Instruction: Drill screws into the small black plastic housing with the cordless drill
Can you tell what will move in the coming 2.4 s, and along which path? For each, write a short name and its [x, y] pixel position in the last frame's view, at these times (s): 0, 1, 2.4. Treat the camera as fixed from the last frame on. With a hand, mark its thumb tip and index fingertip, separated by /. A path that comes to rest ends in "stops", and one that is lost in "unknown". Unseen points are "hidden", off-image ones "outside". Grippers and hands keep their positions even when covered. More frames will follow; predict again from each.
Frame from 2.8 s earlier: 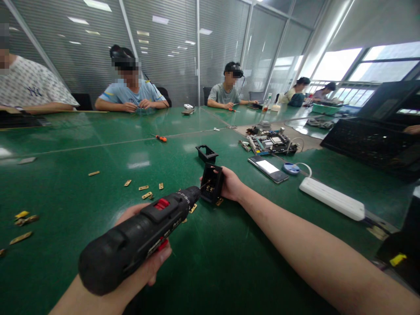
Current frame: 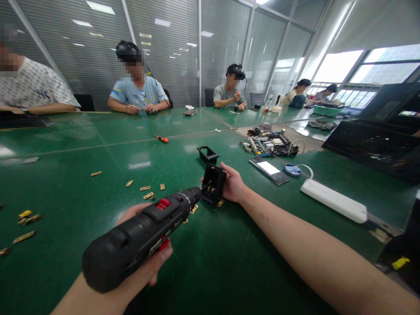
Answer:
right hand: [218, 162]/[209, 172] [213, 184]/[208, 173] [216, 187]/[208, 173]

